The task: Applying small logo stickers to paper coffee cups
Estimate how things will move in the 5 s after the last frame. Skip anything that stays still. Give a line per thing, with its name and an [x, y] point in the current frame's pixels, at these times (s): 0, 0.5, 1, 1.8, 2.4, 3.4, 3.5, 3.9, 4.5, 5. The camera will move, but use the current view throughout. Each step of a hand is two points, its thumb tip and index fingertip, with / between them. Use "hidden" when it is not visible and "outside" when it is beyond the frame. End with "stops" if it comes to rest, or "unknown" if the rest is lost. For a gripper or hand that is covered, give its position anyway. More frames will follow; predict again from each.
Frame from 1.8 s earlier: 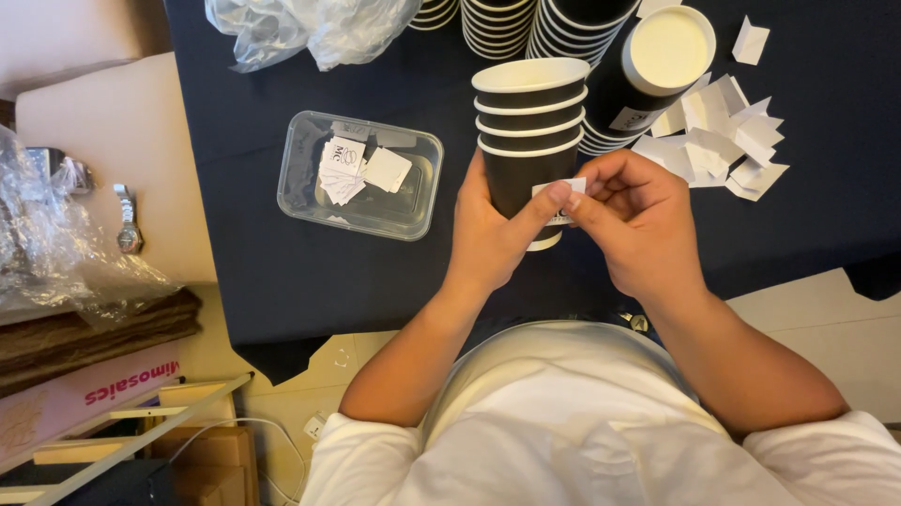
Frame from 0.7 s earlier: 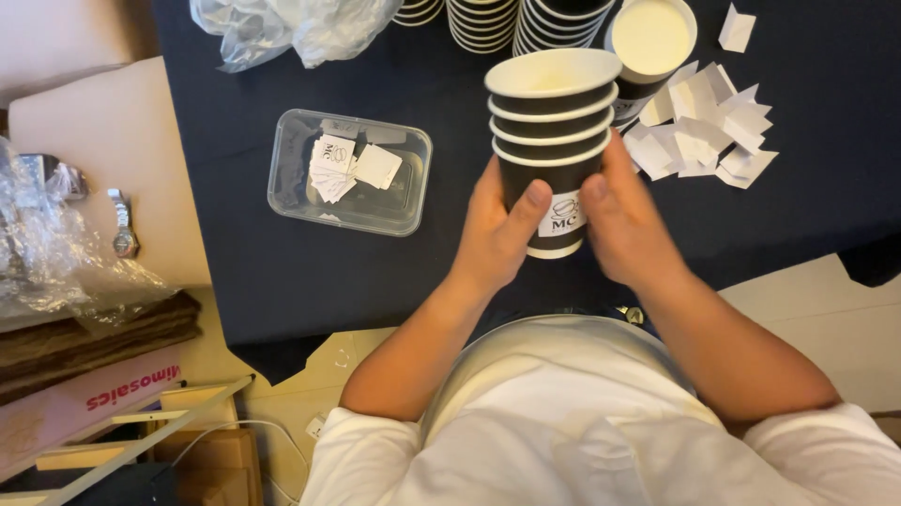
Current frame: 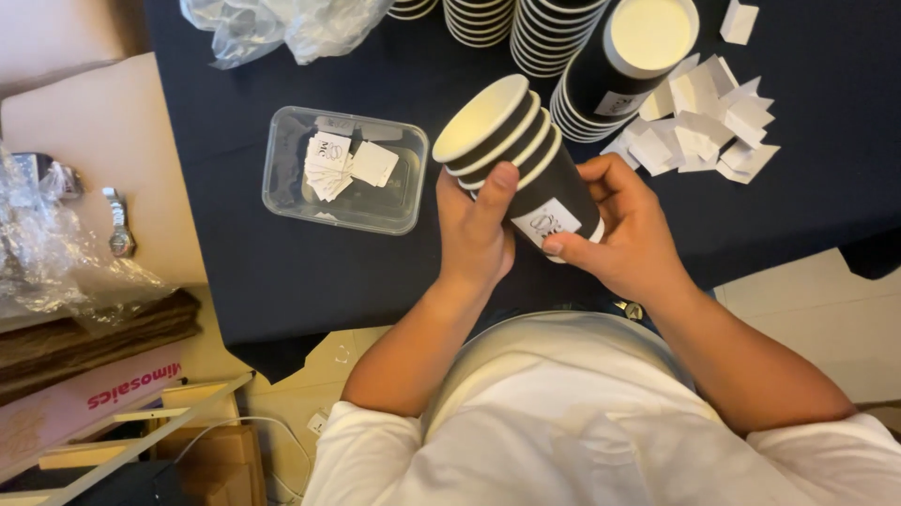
stack of black paper cups: [493, 138] [426, 123] [512, 144] stops
single black paper cup: [553, 201] [565, 211] [753, 28] [640, 60] stops
white MC logo sticker: [546, 224] [556, 246] [735, 69] [630, 102] stops
white MC logo sticker: [372, 163] [372, 163] [372, 163] [372, 163] [371, 158] [518, 217] [533, 214] [552, 199] [569, 191] [572, 192]
left hand: [517, 159]/[497, 112] [440, 108]/[394, 75] [551, 186]/[475, 100] [395, 171]/[350, 138] [376, 168]/[355, 138] [514, 225]/[533, 240] [519, 228]/[537, 221] [537, 217]/[536, 188] [549, 222]/[564, 215] [551, 228]/[564, 222]
right hand: [547, 243]/[568, 177] [555, 256]/[598, 183] [785, 37]/[791, 144] [754, 159]/[778, 128] [572, 218]/[585, 223] [559, 221]/[566, 179] [567, 215]/[587, 183] [561, 184]/[594, 189] [578, 210]/[649, 189] [582, 215]/[656, 189]

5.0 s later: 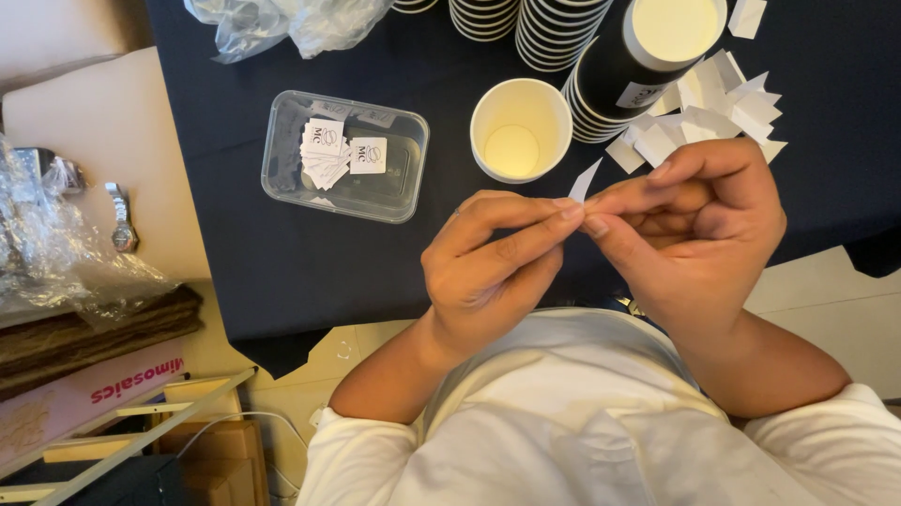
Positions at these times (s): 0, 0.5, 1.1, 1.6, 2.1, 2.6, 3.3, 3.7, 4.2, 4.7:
white MC logo sticker: [583, 186] [580, 186] [578, 187] [577, 191] [576, 188] [578, 188] [577, 190] [581, 192] [578, 199] [550, 212]
left hand: [558, 223]/[572, 217] [555, 225]/[568, 219] [557, 228]/[567, 220] [556, 230]/[569, 225] [556, 230]/[567, 221] [558, 229]/[566, 222] [557, 231]/[569, 223] [558, 229]/[571, 224] [574, 234]/[565, 218] [527, 205]/[518, 191]
right hand: [589, 210]/[664, 183] [586, 214]/[658, 184] [587, 213]/[658, 184] [587, 215]/[662, 185] [584, 214]/[657, 184] [586, 214]/[658, 184] [584, 214]/[660, 184] [588, 215]/[661, 185] [581, 216]/[654, 168] [597, 207]/[628, 136]

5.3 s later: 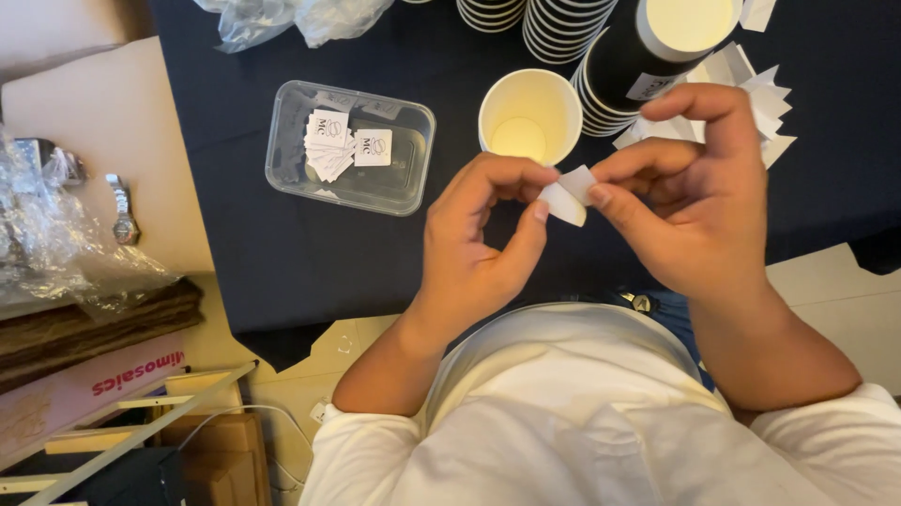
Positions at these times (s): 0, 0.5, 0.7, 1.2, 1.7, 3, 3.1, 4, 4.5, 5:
stack of black paper cups: [529, 118] [529, 118] [529, 118] [529, 118] [529, 118] [540, 131] [540, 127] [549, 99] [538, 95] [533, 96]
white MC logo sticker: [569, 194] [576, 198] [575, 183] [575, 179] [571, 204] [583, 185] [580, 178] [570, 161] [559, 148] [555, 146]
left hand: [541, 199]/[550, 180] [575, 207]/[559, 185] [570, 206]/[550, 181] [566, 202]/[559, 191] [554, 207]/[556, 211] [503, 139]/[526, 103] [518, 151]/[522, 114] [532, 147]/[538, 76] [522, 126]/[519, 62] [514, 119]/[524, 65]
right hand: [591, 190]/[653, 121] [627, 194]/[680, 111] [588, 201]/[663, 108] [583, 187]/[655, 107] [573, 212]/[618, 144] [599, 163]/[599, 140] [597, 155]/[605, 136] [588, 143]/[628, 112] [576, 129]/[613, 93] [574, 125]/[609, 94]

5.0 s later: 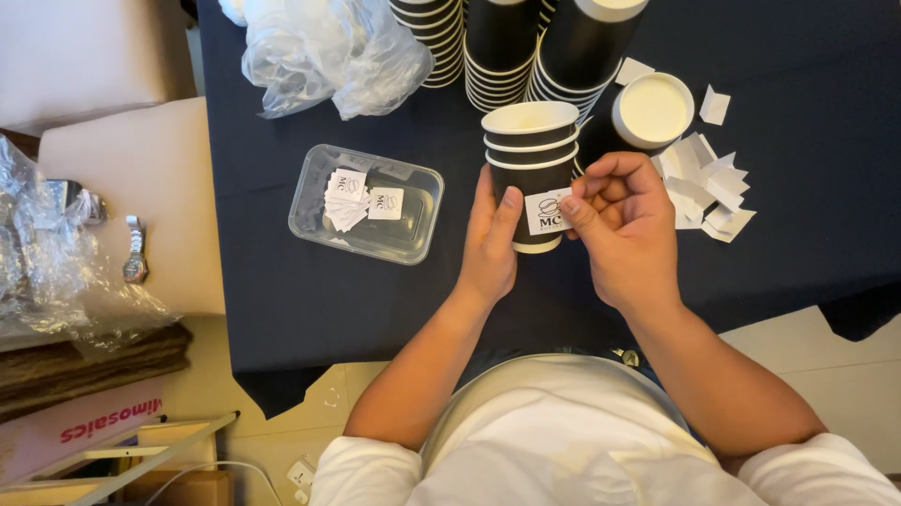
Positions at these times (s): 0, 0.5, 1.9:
stack of black paper cups: [531, 171] [528, 169] [570, 201]
white MC logo sticker: [549, 212] [548, 208] [570, 246]
left hand: [515, 189]/[524, 146] [532, 200]/[519, 151] [525, 212]/[540, 160]
right hand: [565, 196]/[594, 174] [564, 194]/[589, 176] [589, 229]/[590, 154]

